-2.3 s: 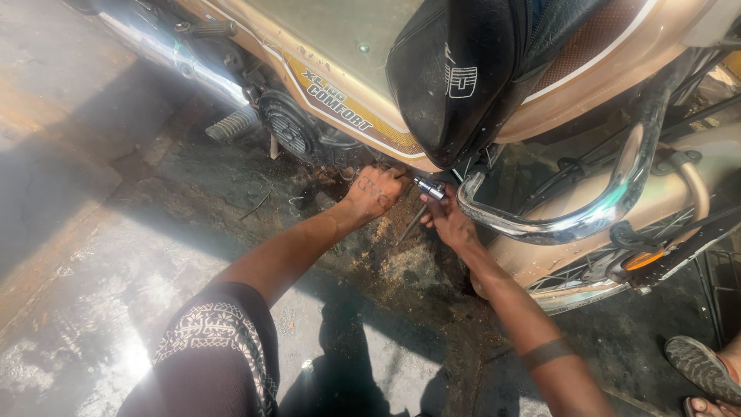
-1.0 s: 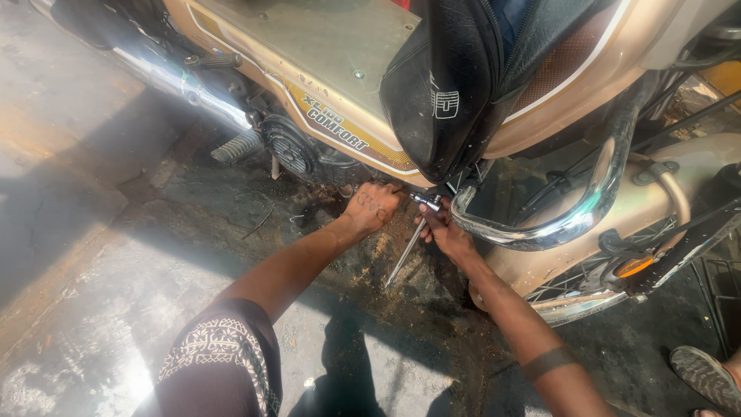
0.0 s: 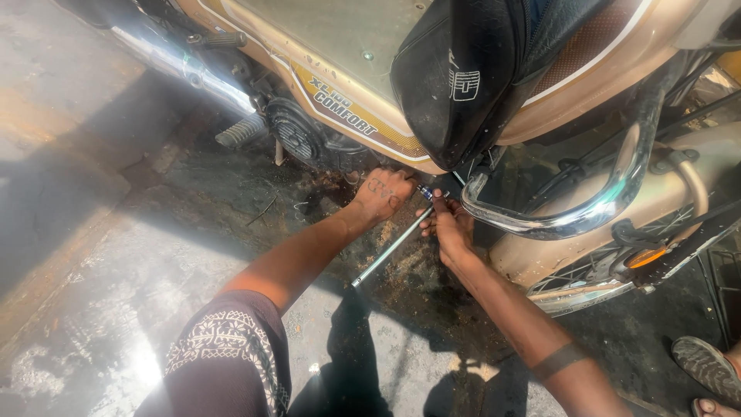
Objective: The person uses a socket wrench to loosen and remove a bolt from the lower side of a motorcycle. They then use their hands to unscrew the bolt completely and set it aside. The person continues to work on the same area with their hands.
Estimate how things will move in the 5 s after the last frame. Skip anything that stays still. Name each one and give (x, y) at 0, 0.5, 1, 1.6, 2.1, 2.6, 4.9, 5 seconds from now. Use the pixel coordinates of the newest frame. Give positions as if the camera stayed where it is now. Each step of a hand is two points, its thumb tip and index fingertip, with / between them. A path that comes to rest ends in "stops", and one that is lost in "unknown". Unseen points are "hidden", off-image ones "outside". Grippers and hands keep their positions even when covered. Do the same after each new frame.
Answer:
chrome T-handle socket wrench: (401, 240) (416, 236) (447, 199) (411, 242) (446, 200) (436, 305) stops
right hand: (437, 191)/(436, 202) (444, 185)/(434, 196) (439, 202)/(445, 188) (440, 192)/(436, 202) (435, 200)/(445, 185) (438, 238)/(437, 237) outside outside

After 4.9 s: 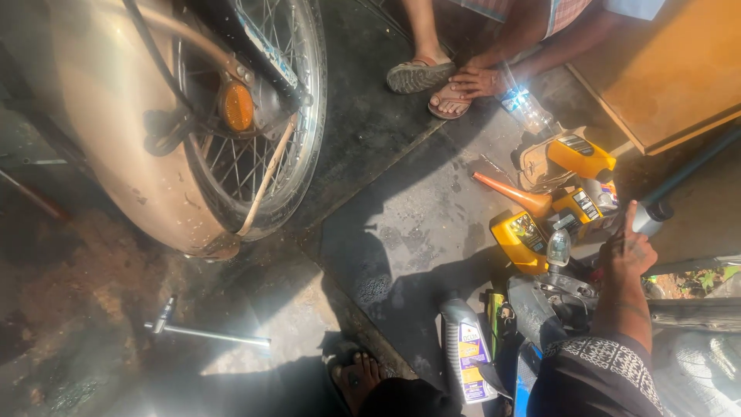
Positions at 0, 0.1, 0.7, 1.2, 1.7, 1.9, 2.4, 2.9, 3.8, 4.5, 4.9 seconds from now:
right hand: (610, 242)/(635, 204) (597, 251)/(624, 218) (182, 330)/(180, 323) (79, 226)/(102, 237) (67, 230)/(77, 235) (56, 231)/(66, 236) (47, 233)/(58, 237) (51, 228)/(67, 240) (51, 223)/(66, 230) (51, 226)/(58, 232) (46, 227)/(50, 229)

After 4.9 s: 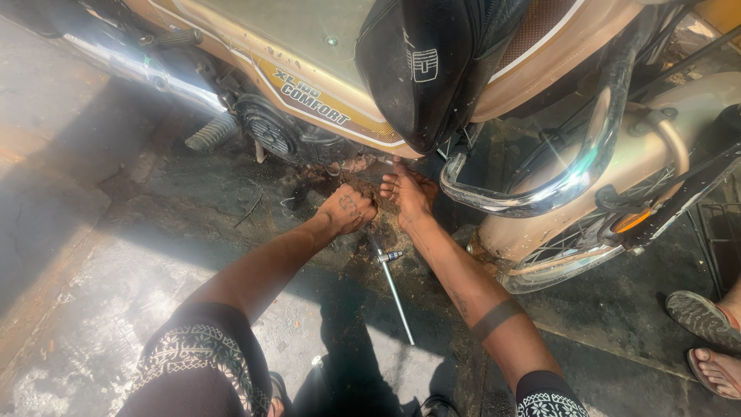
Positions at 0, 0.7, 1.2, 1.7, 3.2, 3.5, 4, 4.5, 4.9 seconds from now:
chrome T-handle socket wrench: (395, 293) (395, 293) (395, 293) (395, 293) (420, 277) (420, 230) (407, 216) (407, 210) (404, 199)
left hand: (362, 216)/(355, 216) (365, 212)/(358, 212) (365, 214)/(357, 216) (363, 215)/(355, 217) (373, 179)/(361, 152) (355, 170)/(346, 170) (412, 210)/(410, 231) (408, 217)/(398, 230) (407, 215)/(403, 234)
right hand: (396, 165)/(394, 166) (396, 163)/(392, 169) (400, 159)/(398, 169) (406, 165)/(402, 167) (387, 239)/(393, 239) (413, 170)/(406, 185) unknown

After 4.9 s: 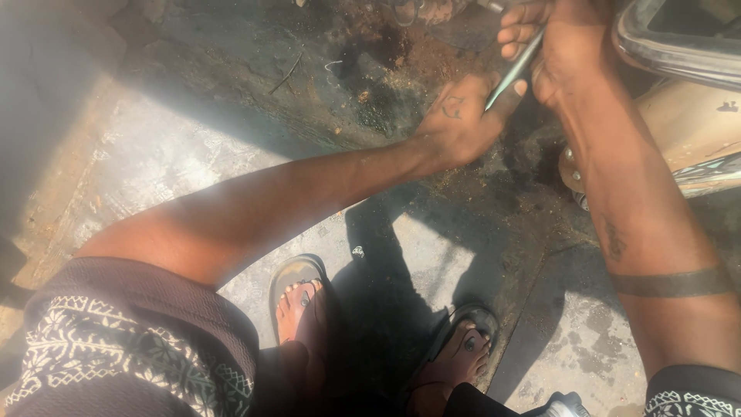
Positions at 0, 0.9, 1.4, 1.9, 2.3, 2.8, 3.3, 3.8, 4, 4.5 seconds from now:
chrome T-handle socket wrench: (519, 66) (531, 53) (522, 58) (523, 57) (499, 64) (502, 61) (505, 70) (495, 83) (503, 58) (501, 79)
left hand: (520, 91)/(497, 120) (501, 125)/(492, 120) (493, 114)/(489, 116) (498, 109)/(495, 109) (495, 85)/(482, 82) (493, 91)/(479, 88) (485, 121)/(467, 124) (454, 136)/(453, 127) (462, 111)/(458, 108) outside
right hand: outside/(518, 10) (519, 18)/(532, 23) (522, 20)/(532, 17) (518, 32)/(530, 31) (500, 36)/(536, 8) (531, 12)/outside outside (554, 4)/(548, 5) (538, 17)/(549, 2) (557, 0)/(548, 13)

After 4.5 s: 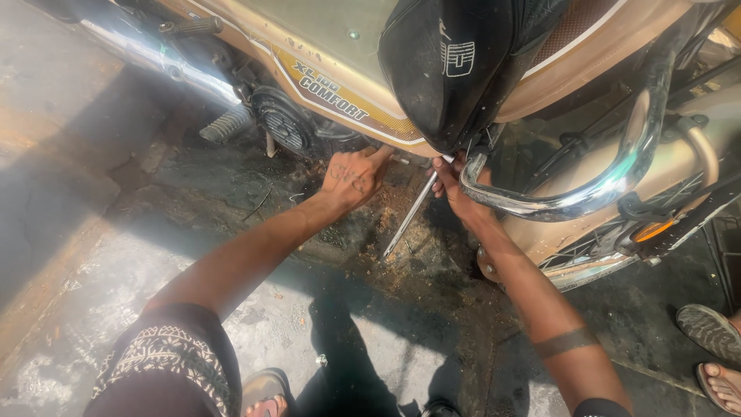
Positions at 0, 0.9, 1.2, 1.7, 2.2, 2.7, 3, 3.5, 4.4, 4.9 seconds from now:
chrome T-handle socket wrench: (415, 207) (417, 174) (399, 201) (396, 210) (405, 211) (416, 200) (395, 214) (403, 206) (396, 210) (391, 202)
left hand: (389, 160)/(389, 154) (362, 177)/(379, 144) (375, 170)/(381, 144) (380, 164)/(379, 154) (385, 170)/(394, 151) (380, 167)/(381, 154) (381, 166)/(382, 157) (380, 169)/(387, 150) (368, 181)/(392, 151) (369, 172)/(388, 141)
right hand: (437, 158)/(436, 164) (412, 153)/(420, 146) (420, 149)/(417, 159) (420, 150)/(419, 161) (427, 165)/(427, 163) (429, 162)/(429, 166) (424, 154)/(420, 164) (417, 159)/(420, 159) (423, 147)/(427, 150) (421, 142)/(423, 148)

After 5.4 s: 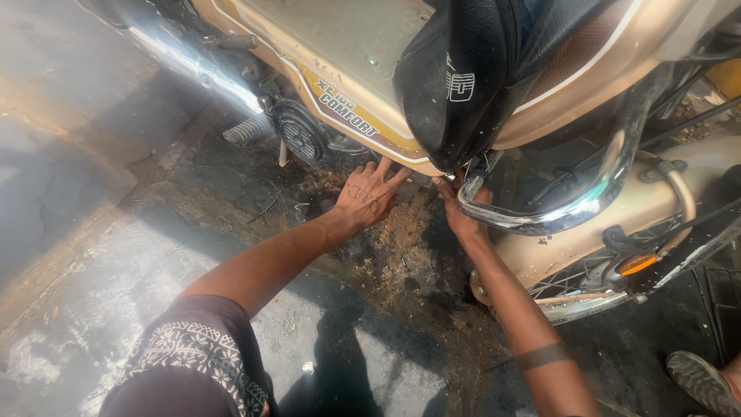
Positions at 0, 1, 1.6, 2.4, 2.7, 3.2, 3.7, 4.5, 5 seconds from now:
chrome T-handle socket wrench: (447, 185) (405, 225) (413, 230) (465, 189) (417, 231) (410, 230) (442, 211) (427, 218) (414, 262)
right hand: (437, 179)/(443, 172) (447, 171)/(445, 175) (452, 173)/(451, 180) (454, 185)/(458, 190) (447, 178)/(443, 179) (445, 175)/(445, 180) (449, 188)/(454, 190) (441, 178)/(447, 178) (426, 232)/(430, 228)

